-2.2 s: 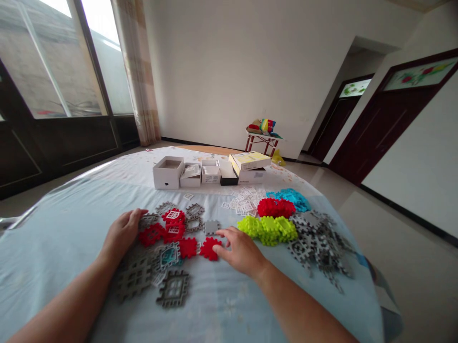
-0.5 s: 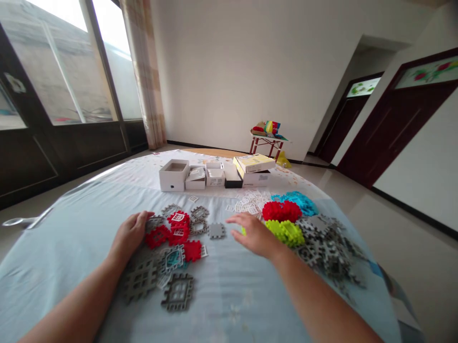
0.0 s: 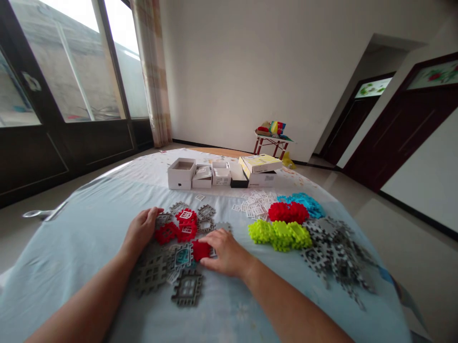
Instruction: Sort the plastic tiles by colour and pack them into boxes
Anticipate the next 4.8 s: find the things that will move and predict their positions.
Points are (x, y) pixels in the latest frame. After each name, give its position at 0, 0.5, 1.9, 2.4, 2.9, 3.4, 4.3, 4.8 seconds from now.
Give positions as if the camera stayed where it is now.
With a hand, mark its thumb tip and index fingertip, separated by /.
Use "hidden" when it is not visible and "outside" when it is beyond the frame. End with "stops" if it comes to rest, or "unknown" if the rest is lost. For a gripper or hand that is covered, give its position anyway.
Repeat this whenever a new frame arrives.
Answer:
solid red tile: (201, 251) (233, 225) hidden hidden hidden hidden hidden hidden
white window insert: (212, 248) (212, 248) (214, 252) (250, 208) hidden hidden hidden hidden
grey frame tile: (182, 256) (182, 256) (182, 256) (182, 256) (182, 256) (196, 248) (241, 226) (330, 225)
right hand: (201, 263)/(198, 243) (237, 236)/(233, 214) (212, 258)/(209, 251) (253, 198)/(249, 198) (203, 253)/(198, 243) (206, 244)/(199, 243) (235, 229)/(228, 225) (332, 223)/(326, 214)

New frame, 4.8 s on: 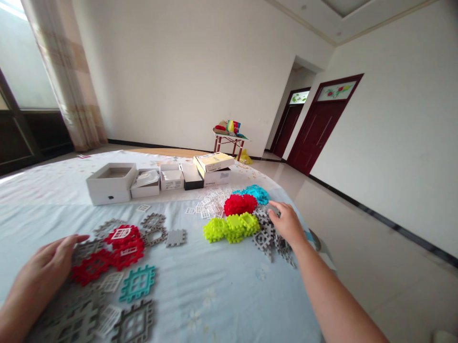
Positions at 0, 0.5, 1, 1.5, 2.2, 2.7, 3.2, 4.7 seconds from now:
teal window tile: (137, 283) (137, 283) (139, 285) (160, 263) (167, 254) (255, 190) (257, 190) hidden
grey lattice tile: (75, 324) (75, 324) (75, 324) (75, 324) (75, 324) (75, 324) (75, 324) (155, 279)
right hand: (272, 209)/(268, 202) (224, 232)/(217, 228) (144, 304)/(136, 290) (169, 255)/(164, 250) (170, 265)/(169, 242) (253, 192)/(255, 185) (259, 190)/(260, 183) (144, 301)/(139, 270)

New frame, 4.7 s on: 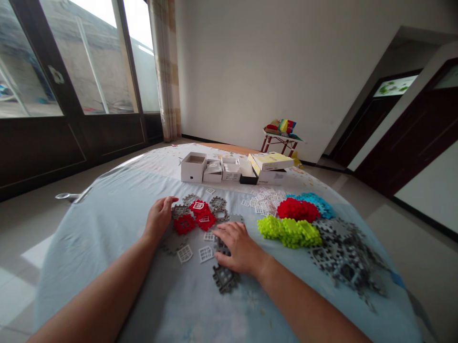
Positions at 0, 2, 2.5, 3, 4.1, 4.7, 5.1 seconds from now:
grey lattice tile: (223, 246) (341, 223) hidden hidden hidden hidden hidden
dark grey window tile: (225, 276) (225, 276) (225, 276) (241, 261) (321, 221) hidden hidden
right hand: (215, 258)/(212, 234) (339, 221)/(347, 209) (262, 252)/(257, 233) (240, 269)/(234, 264) (310, 228)/(311, 213) (297, 232)/(293, 218) (238, 272)/(234, 264)

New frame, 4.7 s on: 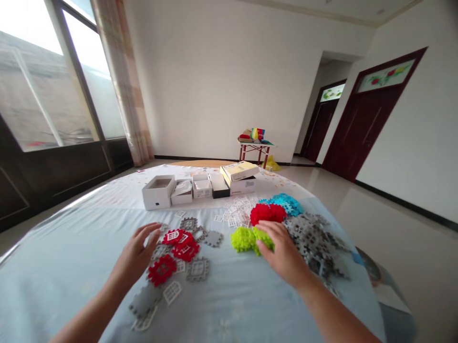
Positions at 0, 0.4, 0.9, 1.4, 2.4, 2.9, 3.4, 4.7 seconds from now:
small white window insert: (180, 213) (181, 211) (185, 212) (224, 200) hidden hidden hidden hidden
white arched window insert: (172, 235) (172, 235) (172, 235) (172, 235) (172, 235) (169, 229) (220, 215) hidden
left hand: (162, 233)/(164, 227) (183, 211)/(182, 212) (189, 213)/(184, 215) (230, 198)/(224, 194) (177, 237)/(178, 237) (175, 226)/(173, 229) (223, 209)/(220, 214) (174, 224)/(173, 227)
right hand: (262, 241)/(257, 227) (210, 303)/(205, 295) (208, 304)/(204, 295) (215, 301)/(209, 296) stops

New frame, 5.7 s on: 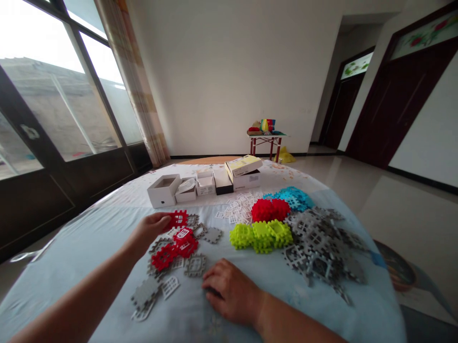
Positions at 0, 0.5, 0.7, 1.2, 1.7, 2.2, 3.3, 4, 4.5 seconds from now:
red window tile: (177, 219) (251, 198) (264, 195) (271, 199) hidden hidden hidden hidden hidden
red frame tile: hidden hidden hidden hidden (181, 235) (183, 235) (184, 230) (204, 211) (261, 197)
left hand: (175, 216)/(175, 219) (247, 194)/(246, 196) (263, 191)/(260, 195) (270, 190)/(266, 192) (198, 208)/(197, 207) (183, 240)/(182, 236) (190, 235)/(190, 229) (202, 211)/(201, 212) (262, 200)/(260, 193)

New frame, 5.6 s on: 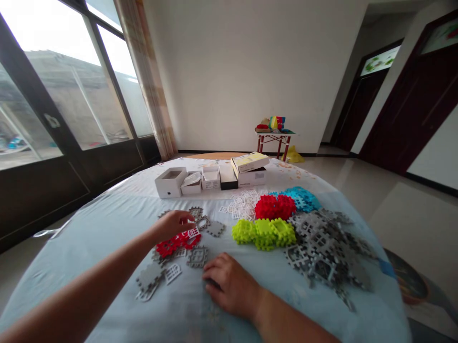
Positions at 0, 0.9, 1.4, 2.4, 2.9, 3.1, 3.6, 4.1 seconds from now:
white lattice window insert: (192, 232) (203, 217) (223, 208) hidden hidden hidden hidden hidden
red frame tile: hidden (188, 231) (188, 231) (189, 219) (212, 200) (245, 197) (269, 196) hidden
left hand: (196, 224)/(195, 224) (204, 213)/(202, 216) (215, 199)/(214, 200) (186, 216)/(185, 216) (204, 202)/(204, 201) (237, 198)/(238, 199) (262, 195)/(270, 196) (203, 202)/(205, 201)

